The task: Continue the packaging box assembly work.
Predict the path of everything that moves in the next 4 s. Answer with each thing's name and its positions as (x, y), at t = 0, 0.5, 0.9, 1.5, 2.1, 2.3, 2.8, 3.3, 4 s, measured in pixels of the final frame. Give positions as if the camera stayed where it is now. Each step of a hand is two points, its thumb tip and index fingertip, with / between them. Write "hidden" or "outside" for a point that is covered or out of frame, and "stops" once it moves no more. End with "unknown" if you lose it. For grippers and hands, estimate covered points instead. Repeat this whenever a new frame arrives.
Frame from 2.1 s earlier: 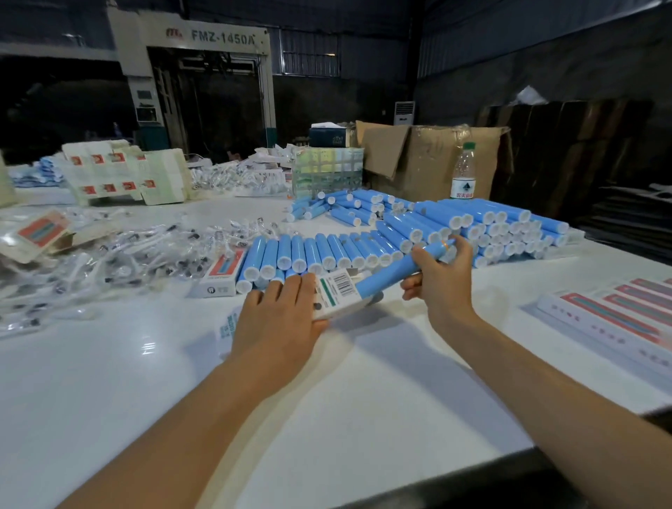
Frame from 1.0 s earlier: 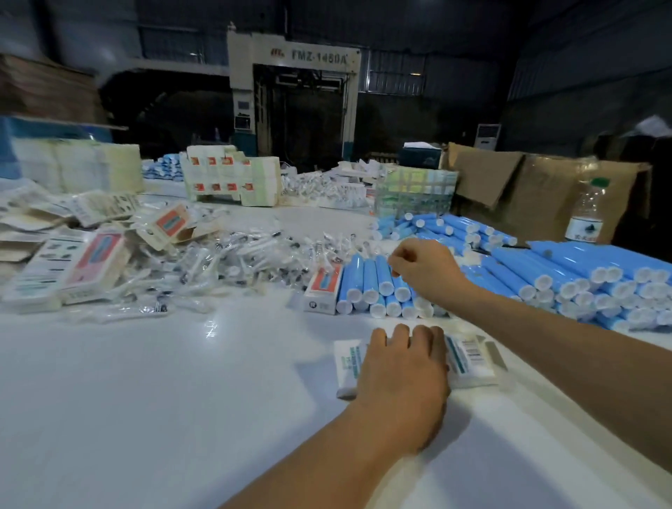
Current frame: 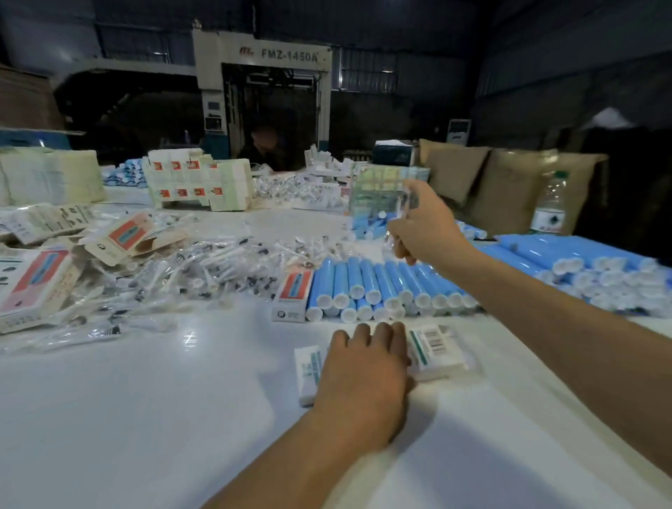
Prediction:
white printed toothbrush box: (384, 364) (382, 360) (386, 360) (378, 344) (377, 355) (378, 360) (375, 351) (381, 364) (385, 360)

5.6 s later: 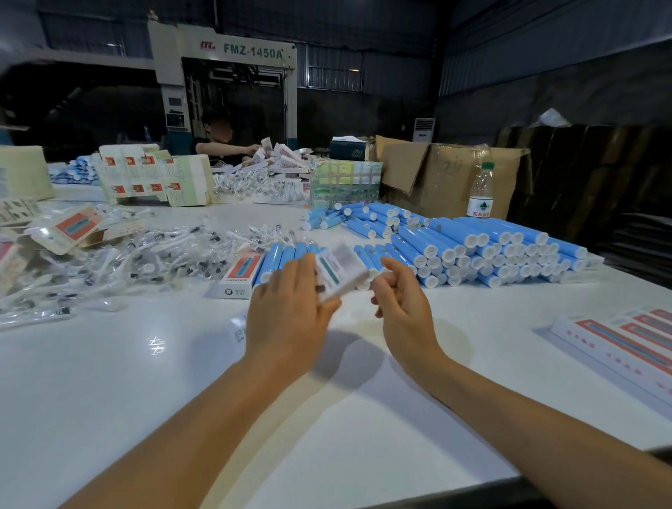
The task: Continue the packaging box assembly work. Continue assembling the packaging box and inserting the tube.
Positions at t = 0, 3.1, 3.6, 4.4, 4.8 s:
white printed toothbrush box: (302, 295) hidden hidden (623, 348) (623, 348)
white printed toothbrush box: hidden outside (84, 291) (347, 324) (350, 330)

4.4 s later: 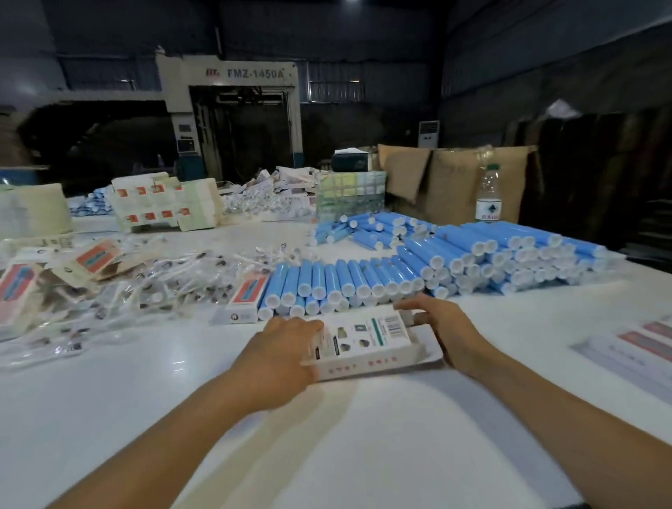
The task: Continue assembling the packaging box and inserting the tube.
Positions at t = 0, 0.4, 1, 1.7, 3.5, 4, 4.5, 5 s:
white printed toothbrush box: (352, 344) (355, 351) (344, 346) (339, 339) hidden hidden (339, 346) (337, 334)
brush head in clear wrapper: hidden hidden hidden hidden hidden hidden (281, 238) (414, 304)
left hand: (316, 358)/(323, 308) (373, 357)/(352, 310) (377, 353)/(352, 309) (372, 348)/(344, 304) unknown
right hand: (406, 302)/(390, 317) (404, 312)/(391, 327) (448, 227)/(447, 223) (430, 206)/(443, 199) (183, 291)/(191, 301) unknown

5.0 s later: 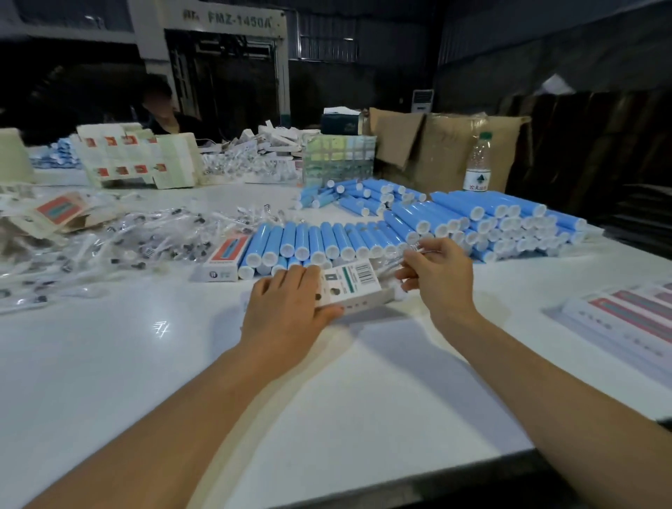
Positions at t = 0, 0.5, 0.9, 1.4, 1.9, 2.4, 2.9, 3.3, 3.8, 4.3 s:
white printed toothbrush box: (320, 293) (319, 285) (301, 284) (309, 292) (310, 290) (317, 295) (307, 306) (301, 297) (311, 304) (304, 297)
left hand: (340, 296)/(320, 263) (339, 289)/(312, 255) (331, 284)/(300, 251) (343, 298)/(312, 252) (341, 291)/(310, 251) (349, 295)/(319, 255) (358, 301)/(332, 255) (343, 298)/(320, 247) (329, 337)/(316, 285) (349, 299)/(323, 251)
right hand: (407, 250)/(416, 244) (400, 248)/(391, 250) (365, 272)/(361, 277) (373, 271)/(371, 255) (370, 262)/(380, 240) (374, 275)/(370, 278) (364, 273)/(353, 277) (371, 269)/(354, 261) (374, 284)/(355, 272) (367, 270)/(373, 276)

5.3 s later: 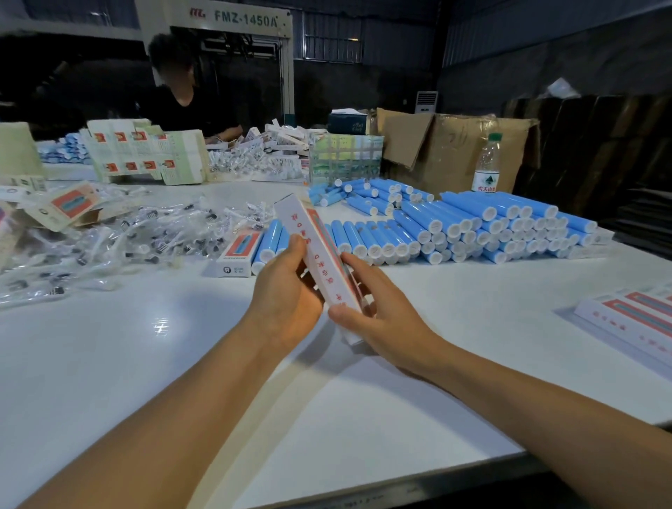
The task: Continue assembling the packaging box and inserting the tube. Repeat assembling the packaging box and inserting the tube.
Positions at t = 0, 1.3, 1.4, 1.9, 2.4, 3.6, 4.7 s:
white printed toothbrush box: (320, 265) (635, 343) (663, 350) stops
white printed toothbrush box: hidden hidden hidden hidden outside hidden (335, 310)

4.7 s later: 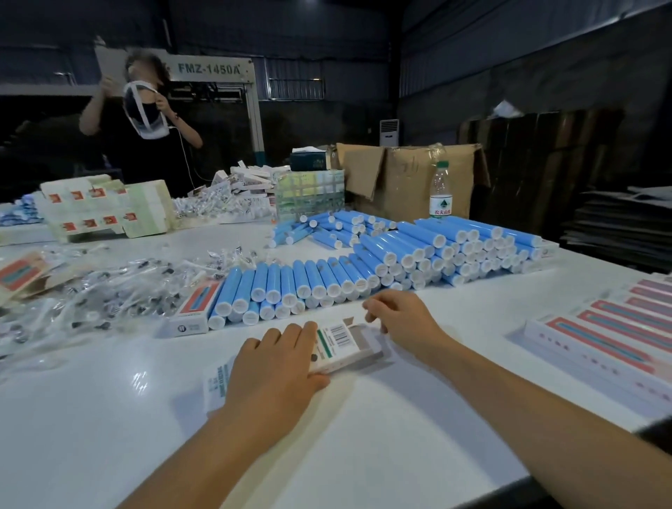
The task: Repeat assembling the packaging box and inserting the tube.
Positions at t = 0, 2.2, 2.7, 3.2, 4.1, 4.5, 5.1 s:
white printed toothbrush box: (289, 362) (279, 360) hidden hidden (284, 344) (270, 338) (274, 344)
left hand: (332, 359)/(315, 306) (303, 362)/(288, 323) unknown
right hand: (368, 302)/(363, 316) (318, 258)/(311, 271) unknown

